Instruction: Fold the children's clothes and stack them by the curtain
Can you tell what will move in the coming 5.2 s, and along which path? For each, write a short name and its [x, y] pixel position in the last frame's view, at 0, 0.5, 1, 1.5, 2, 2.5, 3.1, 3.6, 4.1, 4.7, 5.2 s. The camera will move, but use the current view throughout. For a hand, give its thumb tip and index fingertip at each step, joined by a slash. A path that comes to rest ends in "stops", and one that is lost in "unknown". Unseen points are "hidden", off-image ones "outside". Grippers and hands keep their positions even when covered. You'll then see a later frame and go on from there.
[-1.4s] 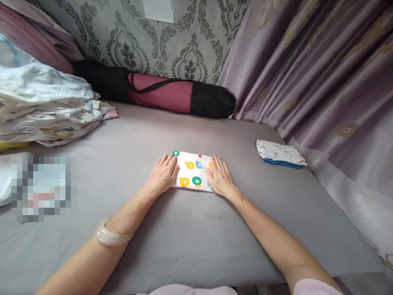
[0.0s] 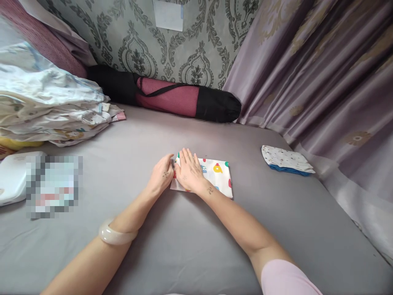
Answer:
folded white garment with colorful letters: [201, 175] [201, 175] [201, 176] [200, 176] [204, 173] [209, 160] [204, 175] stops
left hand: [169, 162]/[175, 155] [180, 163]/[184, 158] [185, 164]/[183, 158] [190, 162]/[186, 156] [192, 158]/[187, 154] [191, 158]/[189, 156] [191, 173]/[188, 174] [198, 169]/[199, 160] [193, 167]/[199, 160] [185, 158]/[187, 148] [177, 150]/[178, 142]
right hand: [176, 165]/[181, 153] [177, 172]/[180, 157] [214, 166]/[212, 162] [218, 165]/[219, 166] [223, 166]/[223, 160] [235, 168]/[227, 166] [230, 184]/[223, 183] [209, 170]/[213, 160] [205, 169]/[209, 158] [194, 171]/[200, 159] [175, 166]/[181, 154]

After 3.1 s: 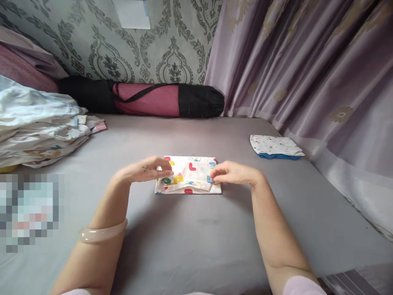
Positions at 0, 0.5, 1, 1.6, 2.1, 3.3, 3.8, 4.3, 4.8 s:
left hand: [173, 175]/[172, 176] [186, 169]/[187, 160] [180, 168]/[186, 160] [170, 160]/[172, 149] [160, 153]/[162, 144] [168, 168]/[159, 165] [173, 173]/[161, 174] [174, 173]/[159, 175] [175, 164]/[167, 161]
right hand: [216, 180]/[210, 180] [196, 169]/[201, 157] [191, 168]/[196, 157] [181, 172]/[186, 159] [160, 170]/[167, 156] [224, 174]/[220, 169] [217, 171]/[219, 181] [210, 174]/[210, 175] [213, 176]/[213, 171]

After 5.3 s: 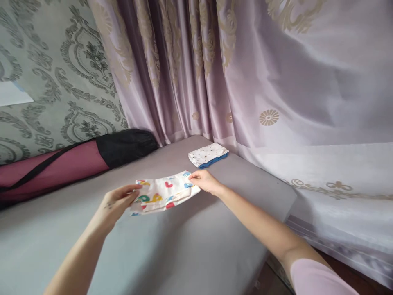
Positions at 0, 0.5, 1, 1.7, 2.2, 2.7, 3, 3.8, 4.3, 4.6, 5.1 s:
folded white garment with colorful letters: [165, 193] [187, 143] [190, 141] [162, 170] stops
left hand: [143, 191]/[142, 188] [189, 161]/[189, 155] [197, 163]/[196, 155] [172, 184]/[169, 177] [170, 186]/[168, 178] [170, 185]/[168, 177] [171, 184]/[169, 177] [159, 185]/[157, 183] outside/[18, 231] outside unknown
right hand: [190, 182]/[188, 181] [221, 147]/[217, 146] [222, 144]/[218, 141] [208, 144]/[212, 142] [208, 146]/[213, 144] [191, 155]/[193, 150] [192, 156]/[193, 152] [173, 189]/[173, 182] [171, 191]/[173, 183] stops

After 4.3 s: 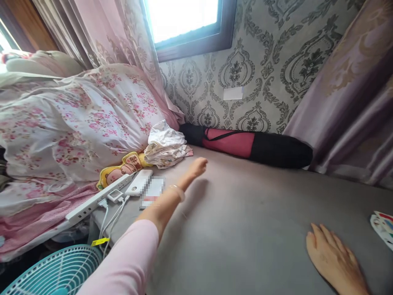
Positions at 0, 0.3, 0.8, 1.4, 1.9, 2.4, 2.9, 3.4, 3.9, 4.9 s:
white baby shirt with blue trim: [166, 137] [166, 137] [169, 137] [220, 174] [244, 195] [266, 208] [272, 214] [284, 215] [287, 186] [278, 200]
left hand: [204, 165]/[209, 164] [164, 148]/[165, 140] [163, 133]/[165, 130] [219, 138]/[218, 138] [254, 162]/[255, 163] [261, 173]/[259, 176] [262, 171]/[264, 184] [265, 191]/[262, 185] [254, 157]/[257, 151] [260, 168]/[257, 169]
right hand: [312, 236]/[312, 227] [310, 236]/[311, 227] [312, 234]/[314, 226] [312, 233]/[310, 226] [260, 187]/[262, 184] [297, 190]/[289, 187] [301, 195]/[293, 194] [325, 192]/[319, 191] [360, 193]/[356, 187] [343, 201]/[335, 198]

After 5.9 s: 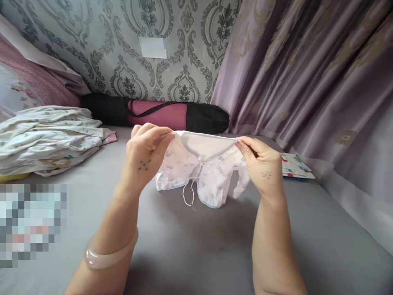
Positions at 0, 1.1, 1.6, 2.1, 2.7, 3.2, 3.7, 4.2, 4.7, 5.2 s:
white baby shirt with blue trim: [201, 167] [209, 170] [210, 170] [206, 228] [192, 211] [192, 190] [192, 184] [190, 182] [189, 184] [191, 186]
left hand: [173, 137]/[175, 136] [171, 143]/[172, 145] [132, 146]/[130, 128] [122, 198]/[127, 191] [175, 168]/[173, 170] [174, 156]/[173, 158] [177, 156]/[175, 153] [210, 182]/[207, 178] [208, 186]/[206, 177] [207, 185]/[207, 178]
right hand: [238, 144]/[234, 140] [258, 141]/[249, 139] [288, 149]/[281, 143] [262, 164]/[257, 164] [213, 173]/[212, 174] [210, 160]/[209, 162] [215, 152]/[215, 163] [236, 175]/[239, 177] [245, 164]/[242, 160] [240, 165]/[236, 158]

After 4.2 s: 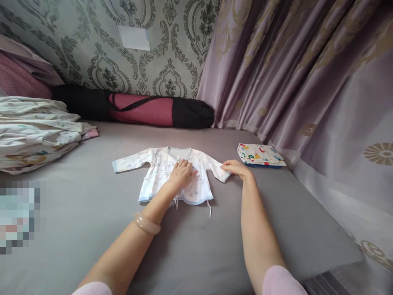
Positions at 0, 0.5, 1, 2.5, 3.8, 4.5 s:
left hand: [195, 172]/[193, 169] [194, 176]/[193, 168] [193, 174]/[193, 168] [115, 149]/[116, 152] [120, 149]/[116, 150] [172, 187]/[173, 184]
right hand: [220, 165]/[223, 166] [228, 154]/[226, 152] [223, 155]/[220, 150] [172, 148]/[173, 146] [153, 157]/[158, 150] [178, 184]/[180, 180]

